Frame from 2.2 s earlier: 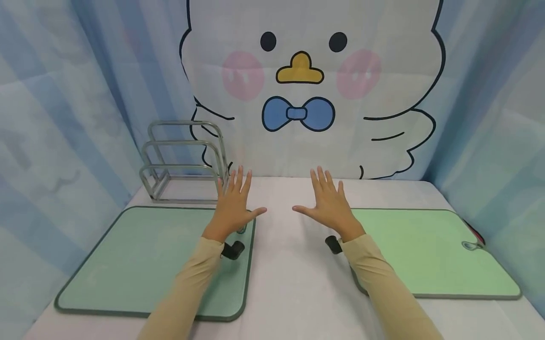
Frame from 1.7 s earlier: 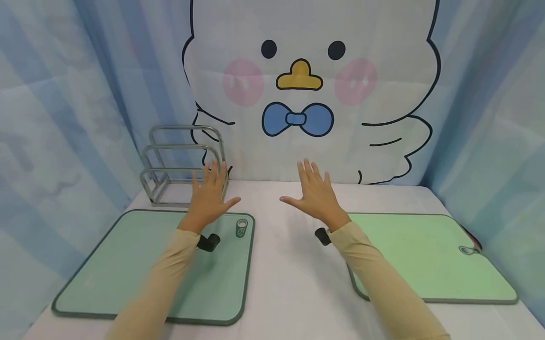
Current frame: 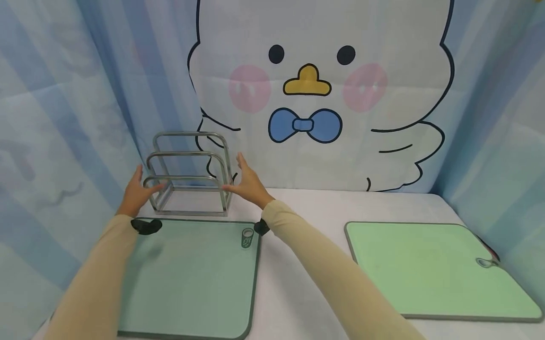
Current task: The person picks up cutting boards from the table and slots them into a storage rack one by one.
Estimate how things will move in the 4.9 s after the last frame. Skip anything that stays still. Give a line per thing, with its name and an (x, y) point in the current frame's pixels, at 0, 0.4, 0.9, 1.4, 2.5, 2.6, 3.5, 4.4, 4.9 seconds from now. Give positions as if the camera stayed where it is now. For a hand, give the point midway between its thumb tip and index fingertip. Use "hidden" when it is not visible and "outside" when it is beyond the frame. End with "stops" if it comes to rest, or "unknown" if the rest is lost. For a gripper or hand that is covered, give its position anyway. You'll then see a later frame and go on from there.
metal wire storage rack: (189, 174) (188, 173) (190, 173) (199, 175) (228, 176) (231, 177) (259, 179) (284, 180) (296, 181)
left hand: (156, 171) (157, 173) (156, 172) (166, 175) (194, 182) (196, 183) (224, 184) (250, 184) (262, 186)
right hand: (232, 169) (226, 174) (222, 175) (232, 175) (262, 178) (265, 178) (294, 182) (320, 183) (331, 184)

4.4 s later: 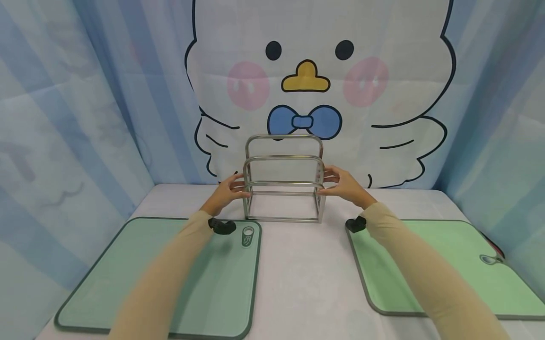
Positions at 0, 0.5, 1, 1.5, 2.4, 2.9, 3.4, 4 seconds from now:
metal wire storage rack: (284, 178) (295, 179) (303, 179) stops
left hand: (250, 183) (261, 184) (269, 184) (270, 185) (229, 183) (178, 204) (140, 220) (121, 234)
right hand: (320, 181) (331, 181) (339, 182) (343, 181) (323, 157) (274, 194) (259, 219) (257, 239)

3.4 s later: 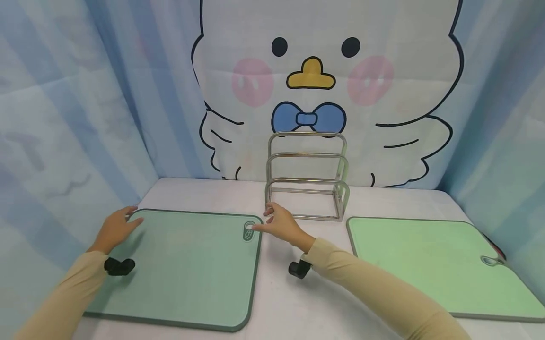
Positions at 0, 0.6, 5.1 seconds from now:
gray-green cutting board with corner hole: (167, 266) (167, 266) (158, 165)
left hand: (145, 213) (126, 226) (73, 174)
right hand: (261, 215) (259, 234) (255, 149)

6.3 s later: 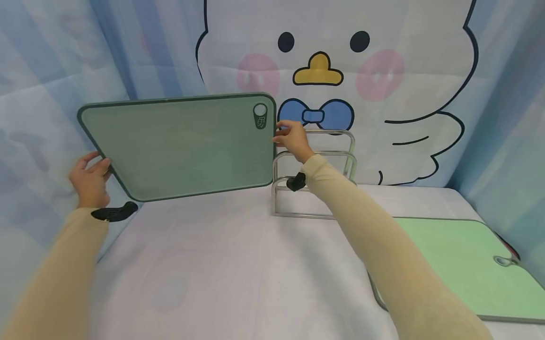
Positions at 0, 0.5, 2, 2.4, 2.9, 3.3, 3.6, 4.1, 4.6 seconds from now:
gray-green cutting board with corner hole: (185, 146) (206, 145) (251, 144) (262, 144) (276, 144) (287, 143) (293, 142) (303, 143) (312, 143)
left hand: (110, 154) (133, 150) (180, 149) (192, 149) (205, 146) (215, 144) (220, 143) (231, 141) (238, 139)
right hand: (275, 134) (289, 133) (330, 134) (342, 134) (355, 134) (366, 133) (370, 134) (379, 135) (387, 137)

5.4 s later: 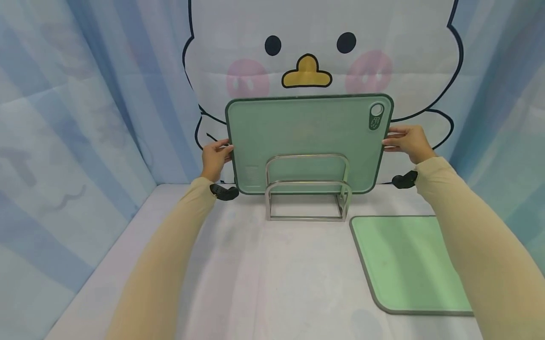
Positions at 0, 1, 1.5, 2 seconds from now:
left hand: (235, 142) (230, 145) (261, 160) (308, 200)
right hand: (383, 136) (384, 132) (399, 148) (434, 172)

